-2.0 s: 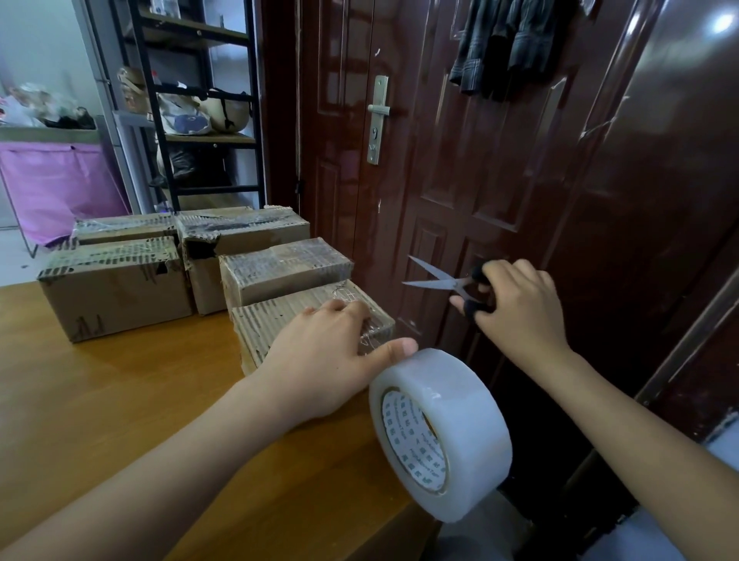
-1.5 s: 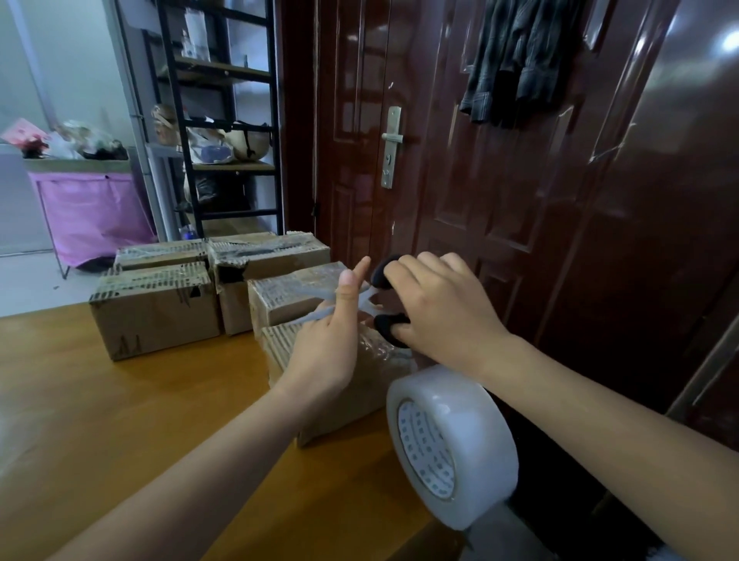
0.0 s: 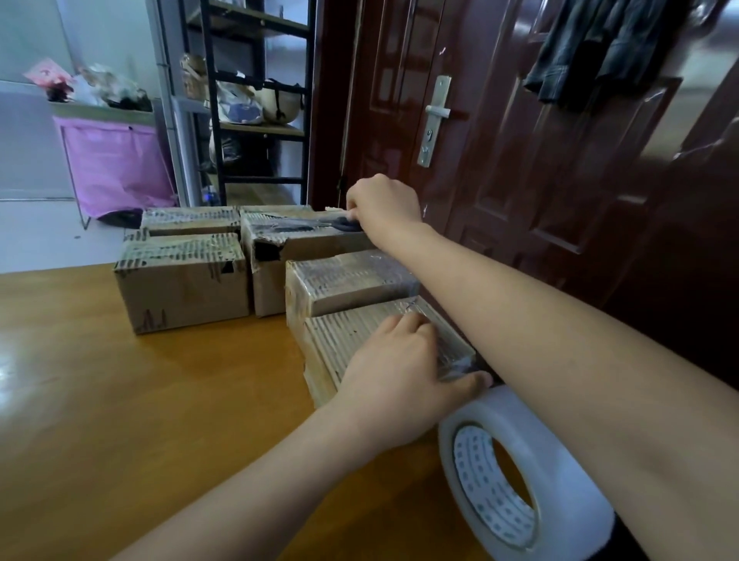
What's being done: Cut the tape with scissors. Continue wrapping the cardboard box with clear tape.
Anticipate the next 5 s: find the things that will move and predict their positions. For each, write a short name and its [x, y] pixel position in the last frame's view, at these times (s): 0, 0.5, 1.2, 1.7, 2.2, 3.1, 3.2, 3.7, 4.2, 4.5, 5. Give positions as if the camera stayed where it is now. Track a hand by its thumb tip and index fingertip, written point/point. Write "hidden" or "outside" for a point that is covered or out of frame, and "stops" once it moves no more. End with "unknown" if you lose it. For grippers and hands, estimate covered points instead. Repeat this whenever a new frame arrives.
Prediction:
roll of clear tape: [520, 480] [522, 484] [516, 479] [510, 481] [510, 484] [552, 529] [542, 514] [531, 505] [527, 498] [528, 494] [533, 501]
small cardboard box: [364, 359] [364, 359] [383, 382] [388, 385] [388, 382] [364, 371] [367, 371] [369, 382] [376, 392] [406, 431] [392, 411]
left hand: [488, 367]/[444, 332] [502, 380]/[442, 343] [447, 351]/[440, 327] [435, 383]/[479, 350] [431, 387]/[474, 347] [425, 404]/[444, 354] [428, 410]/[445, 361] [422, 397]/[456, 357] [426, 424]/[452, 379] [327, 315]/[368, 300] [362, 414]/[309, 322]
right hand: [360, 206]/[355, 206] [446, 313]/[459, 325] [475, 387]/[484, 400] [469, 383]/[475, 394] [482, 374]/[473, 381] [527, 401]/[513, 420] [513, 402]/[503, 415] [501, 394]/[494, 408] [501, 398]/[489, 406] [494, 395]/[486, 404] [500, 399]/[492, 411]

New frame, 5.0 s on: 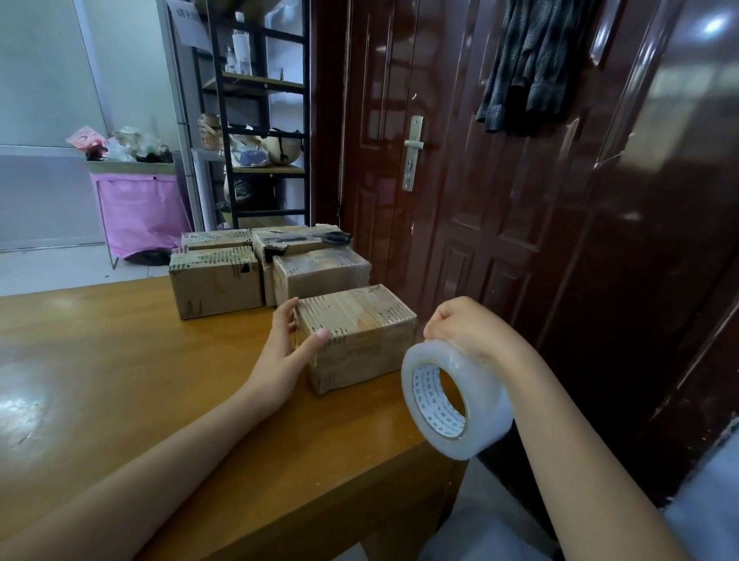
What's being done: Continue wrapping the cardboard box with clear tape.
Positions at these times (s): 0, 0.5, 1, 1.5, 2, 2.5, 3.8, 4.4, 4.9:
roll of clear tape: [455, 398] [469, 401] [461, 377] [435, 375] [450, 367] [463, 367] [516, 375] [553, 355] [494, 274]
small cardboard box: [353, 337] [350, 323] [364, 334] [366, 342] [351, 351] [361, 358] [380, 359] [385, 364] [385, 364]
left hand: [331, 331]/[302, 293] [338, 382]/[338, 311] [342, 372]/[349, 338] [354, 363]/[344, 320] [323, 356]/[319, 311] [345, 370]/[322, 333] [371, 346]/[359, 323] [514, 277]/[486, 307] [409, 243]/[409, 270]
right hand: [431, 334]/[426, 342] [466, 325]/[456, 333] [472, 315]/[460, 324] [424, 311]/[419, 324] [445, 301]/[437, 310] [467, 301]/[457, 312] [497, 304]/[493, 318] [513, 260]/[511, 273] [494, 288]/[552, 207]

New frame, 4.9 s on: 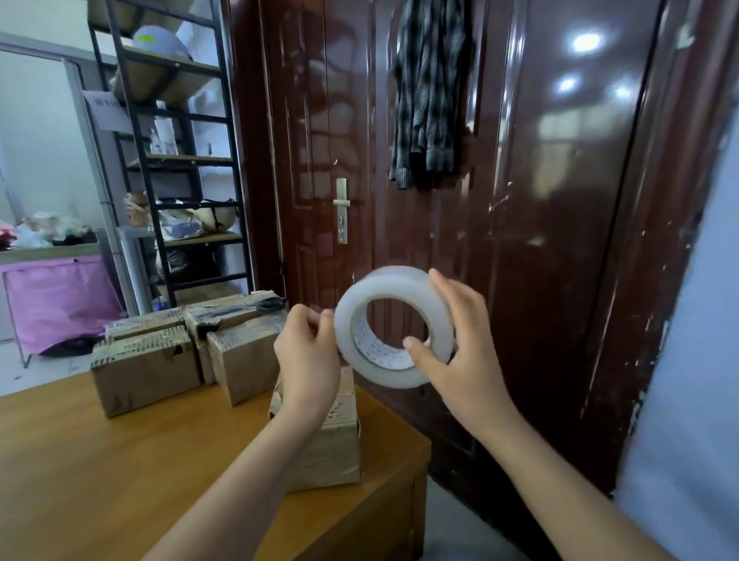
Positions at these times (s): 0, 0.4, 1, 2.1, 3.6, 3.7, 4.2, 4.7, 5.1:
roll of clear tape: [395, 327] [391, 318] [452, 338] [425, 391] [431, 422] [431, 422] [432, 410] [406, 349] [330, 345]
small cardboard box: [323, 434] [323, 434] [323, 434] [323, 434] [331, 414] [330, 412] [337, 411] [336, 410] [317, 419]
left hand: [325, 309]/[327, 333] [327, 330]/[333, 343] [259, 307]/[263, 318] [211, 393]/[215, 401] [295, 427]/[299, 430] [292, 423]/[299, 424] [298, 429]/[301, 441] [382, 395]/[372, 320] [330, 410]/[314, 362]
right hand: [399, 339]/[428, 267] [421, 313]/[413, 264] [480, 326]/[448, 277] [454, 363]/[410, 346] [448, 398]/[404, 384] [450, 399]/[404, 383] [452, 388]/[406, 369] [398, 318]/[360, 319] [338, 322]/[291, 300]

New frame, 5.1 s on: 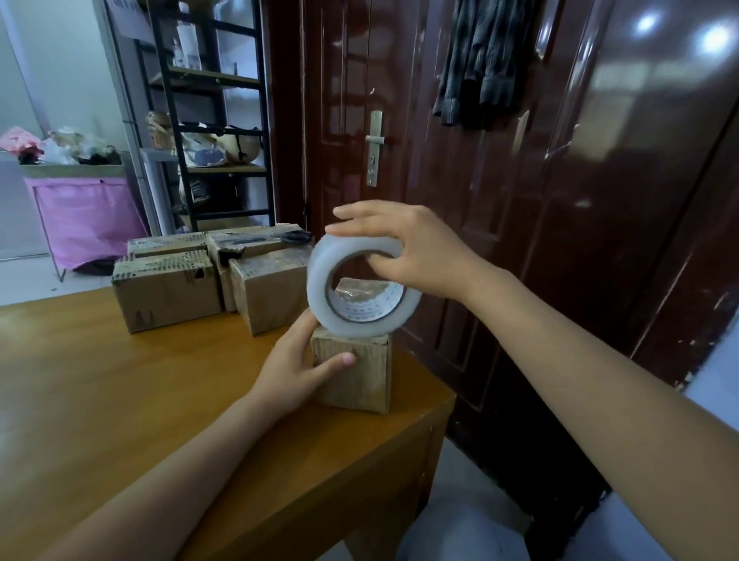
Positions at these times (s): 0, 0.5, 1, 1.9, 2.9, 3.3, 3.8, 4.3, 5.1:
roll of clear tape: [364, 281] [384, 284] [521, 419] [433, 351] [414, 360] [394, 292] [326, 291] [500, 429] [403, 372]
small cardboard box: [354, 356] [357, 353] [363, 344] [318, 334] [318, 353] [351, 358] [319, 358] [332, 351] [288, 350]
left hand: [359, 349]/[343, 298] [356, 350]/[344, 298] [355, 352]/[349, 300] [288, 361]/[288, 321] [358, 377]/[375, 319] [363, 352]/[357, 278] [319, 355]/[323, 316] [327, 359]/[336, 313] [265, 396]/[262, 347]
right hand: [375, 257]/[325, 225] [409, 279]/[366, 230] [541, 393]/[453, 363] [439, 320]/[367, 316] [441, 355]/[395, 307] [383, 267]/[365, 223] [355, 283]/[308, 225] [514, 397]/[428, 371] [389, 329]/[307, 333]

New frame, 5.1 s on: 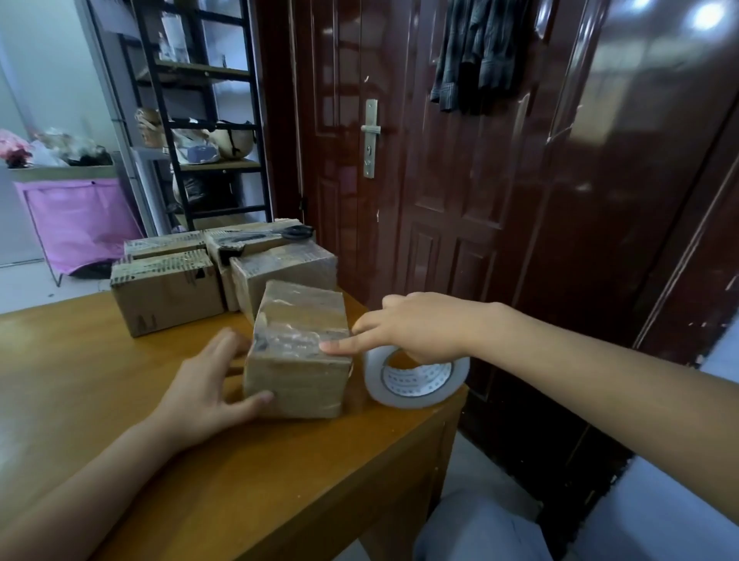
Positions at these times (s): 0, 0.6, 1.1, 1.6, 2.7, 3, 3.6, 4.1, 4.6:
roll of clear tape: [416, 368] [413, 363] [440, 311] [361, 286] [538, 409] [530, 410] [466, 344] [442, 370] [440, 364]
small cardboard box: [298, 350] [308, 359] [342, 348] [355, 358] [355, 351] [354, 355] [343, 346] [332, 353] [336, 358]
left hand: [276, 398]/[270, 347] [351, 384]/[359, 304] [384, 351]/[385, 292] [357, 355]/[350, 305] [350, 360]/[356, 306] [394, 378]/[428, 300] [332, 362]/[331, 302] [320, 366]/[316, 322] [389, 395]/[406, 302]
right hand: [399, 324]/[315, 331] [411, 340]/[343, 318] [457, 293]/[401, 240] [371, 283]/[371, 216] [554, 378]/[462, 355] [532, 372]/[449, 355] [478, 324]/[414, 311] [449, 342]/[385, 336] [458, 362]/[426, 299]

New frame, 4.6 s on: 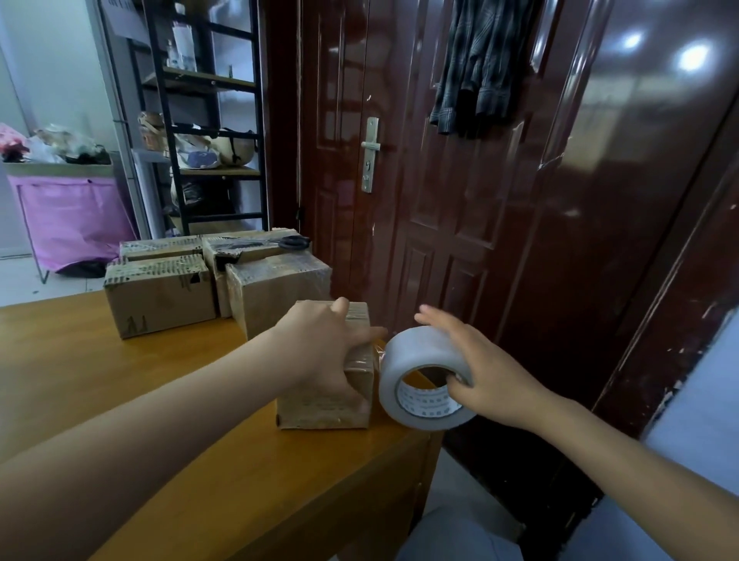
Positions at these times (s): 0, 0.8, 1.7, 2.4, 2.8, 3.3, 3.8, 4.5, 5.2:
roll of clear tape: [427, 378] [319, 291] [489, 390] [418, 365] [381, 387] [443, 383] [406, 299] [322, 295] [527, 455]
small cardboard box: [326, 368] [307, 361] [318, 351] [276, 347] [274, 364] [331, 382] [350, 365] [322, 368] [330, 358]
left hand: [376, 406]/[397, 316] [307, 354]/[305, 293] [310, 362]/[321, 312] [243, 369]/[256, 324] [239, 399]/[249, 355] [364, 413]/[398, 333] [364, 350]/[364, 285] [327, 357]/[315, 313] [323, 358]/[323, 316]
right hand: [445, 377]/[416, 314] [340, 279]/[308, 223] [511, 373]/[429, 370] [429, 337]/[345, 337] [388, 350]/[306, 360] [437, 351]/[361, 360] [420, 271]/[390, 230] [342, 308]/[348, 245] [544, 435]/[468, 400]

